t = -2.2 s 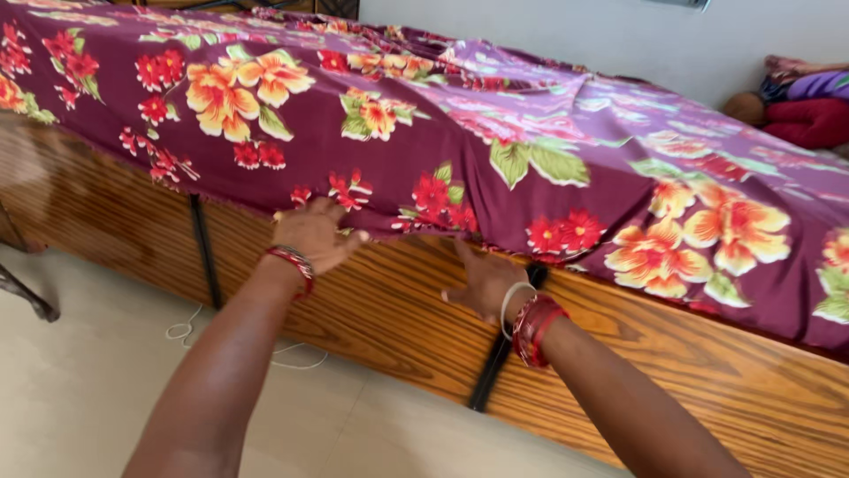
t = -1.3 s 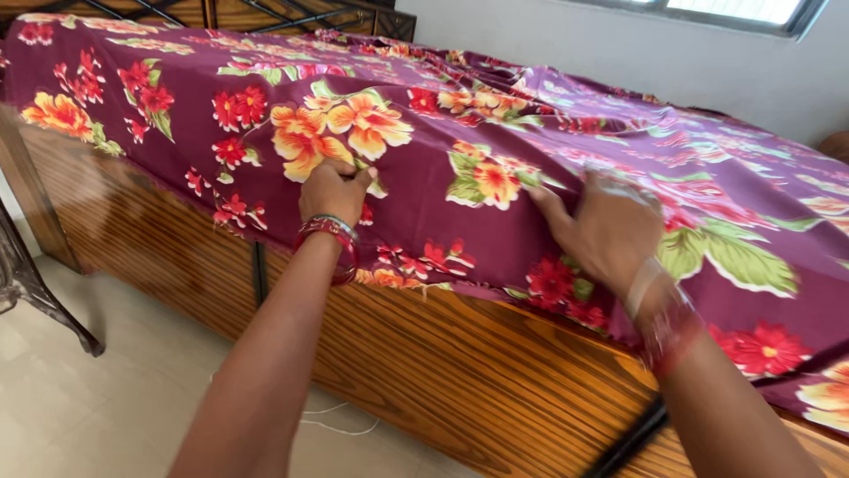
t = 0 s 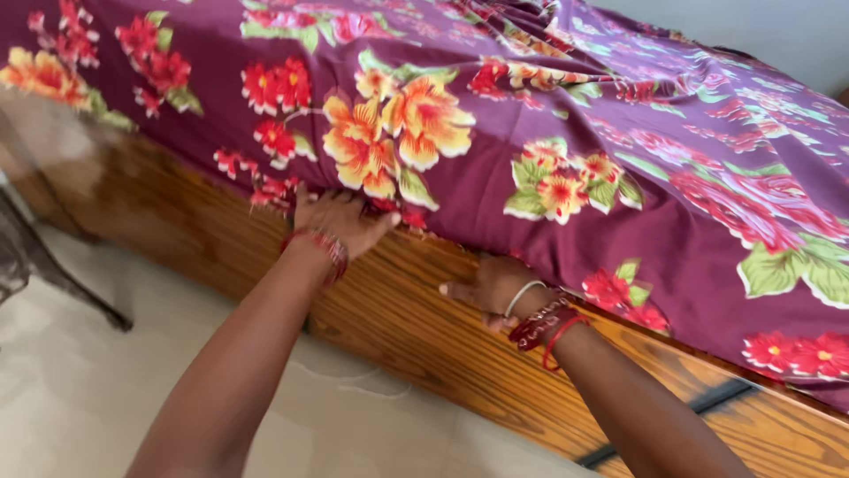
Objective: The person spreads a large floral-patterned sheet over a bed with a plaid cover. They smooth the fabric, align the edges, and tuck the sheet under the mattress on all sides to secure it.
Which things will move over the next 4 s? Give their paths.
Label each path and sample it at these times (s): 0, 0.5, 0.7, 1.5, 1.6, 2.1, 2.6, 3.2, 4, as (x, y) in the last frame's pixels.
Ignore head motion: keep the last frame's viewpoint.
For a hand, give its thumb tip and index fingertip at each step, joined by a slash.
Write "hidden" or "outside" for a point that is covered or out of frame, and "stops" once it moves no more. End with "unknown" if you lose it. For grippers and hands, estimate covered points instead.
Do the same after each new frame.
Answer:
maroon floral bedsheet: (524, 139) (511, 128) (488, 136) (418, 101) (410, 101) (388, 90) (368, 68) (338, 41) (343, 65)
left hand: (394, 217)/(358, 199) (360, 184)/(341, 193) (345, 201)/(338, 186) (267, 175)/(247, 150) (260, 164)/(242, 149) (224, 147)/(221, 146) (217, 143)/(194, 101) (164, 116)/(146, 98) (183, 137)/(187, 122)
right hand: (444, 294)/(479, 295) (382, 290)/(395, 215) (351, 283)/(367, 215) (351, 237)/(357, 235) (349, 241)/(349, 229) (295, 232)/(303, 180) (280, 195)/(281, 142) (209, 167)/(224, 139) (209, 183)/(237, 173)

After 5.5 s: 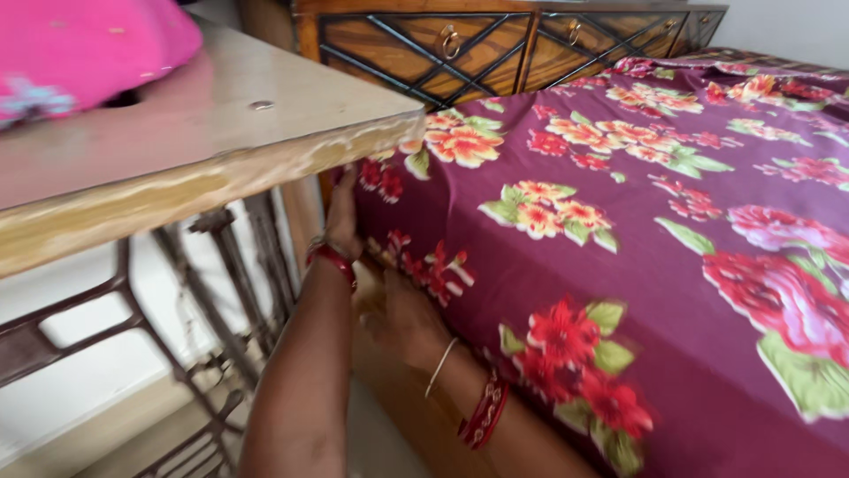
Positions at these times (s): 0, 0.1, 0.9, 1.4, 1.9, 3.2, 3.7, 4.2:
maroon floral bedsheet: (637, 232) (635, 236) (645, 229) (661, 230) (663, 264) outside outside outside
left hand: (352, 163)/(359, 171) (343, 168)/(357, 177) (337, 181)/(337, 200) (359, 186)/(355, 178) (423, 134)/(398, 120) (838, 323)/(781, 270) outside/(799, 267) outside
right hand: (367, 323)/(375, 287) (366, 323)/(375, 286) (368, 179)/(369, 151) (327, 168)/(333, 156) (539, 151)/(555, 131) outside outside outside

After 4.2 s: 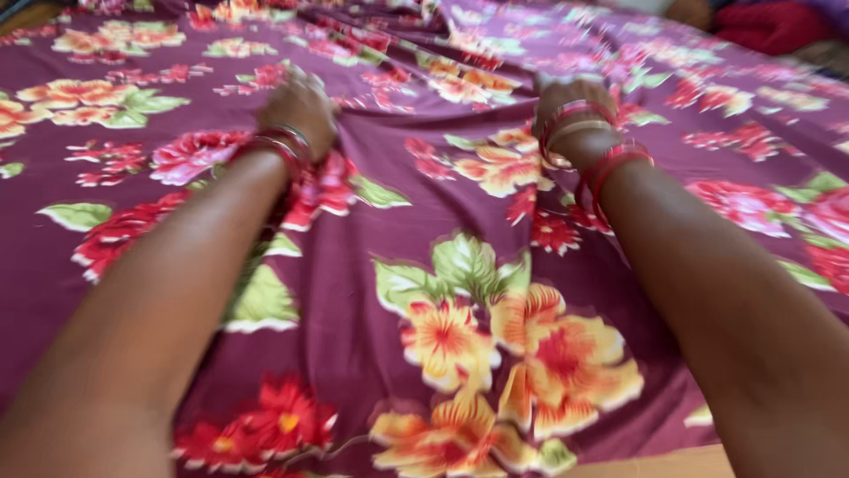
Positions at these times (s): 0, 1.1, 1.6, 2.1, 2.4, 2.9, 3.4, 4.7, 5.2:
maroon floral bedsheet: (431, 199) (368, 248) (358, 224) (348, 199) (341, 190) (329, 193) (324, 197) (318, 192) (304, 177)
left hand: (338, 100)/(310, 83) (241, 222)/(236, 235) (308, 202)/(289, 203) (251, 173)/(241, 183) (285, 186)/(275, 189) (287, 173)/(269, 176) (262, 171)/(247, 168) (226, 149)/(223, 155) (205, 120)/(196, 128)
right hand: (545, 120)/(539, 89) (426, 169)/(434, 166) (417, 186)/(418, 181) (377, 168)/(395, 160) (374, 181)/(384, 182) (363, 162)/(386, 159) (355, 144)/(366, 144) (310, 116)/(317, 121) (266, 141)/(292, 120)

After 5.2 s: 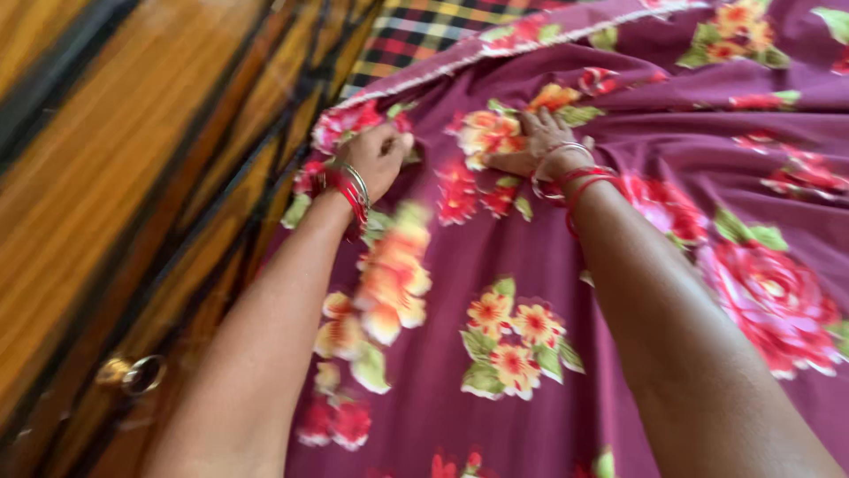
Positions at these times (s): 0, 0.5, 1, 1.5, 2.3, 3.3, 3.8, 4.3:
maroon floral bedsheet: (544, 252) (540, 242) (546, 250) (540, 223) (505, 221) (452, 203) (444, 208) (480, 187)
left hand: (410, 142)/(392, 147) (367, 164)/(341, 147) (351, 126)/(339, 124) (365, 165)/(353, 160) (333, 93)/(320, 78) (321, 214)/(306, 230) (298, 324)/(255, 290) (354, 238)/(312, 216)
right hand: (487, 168)/(525, 115) (497, 175)/(539, 114) (491, 175)/(538, 114) (491, 172)/(537, 110) (472, 150)/(516, 104) (330, 214)/(305, 198) (313, 179)/(329, 156) (333, 201)/(329, 190)

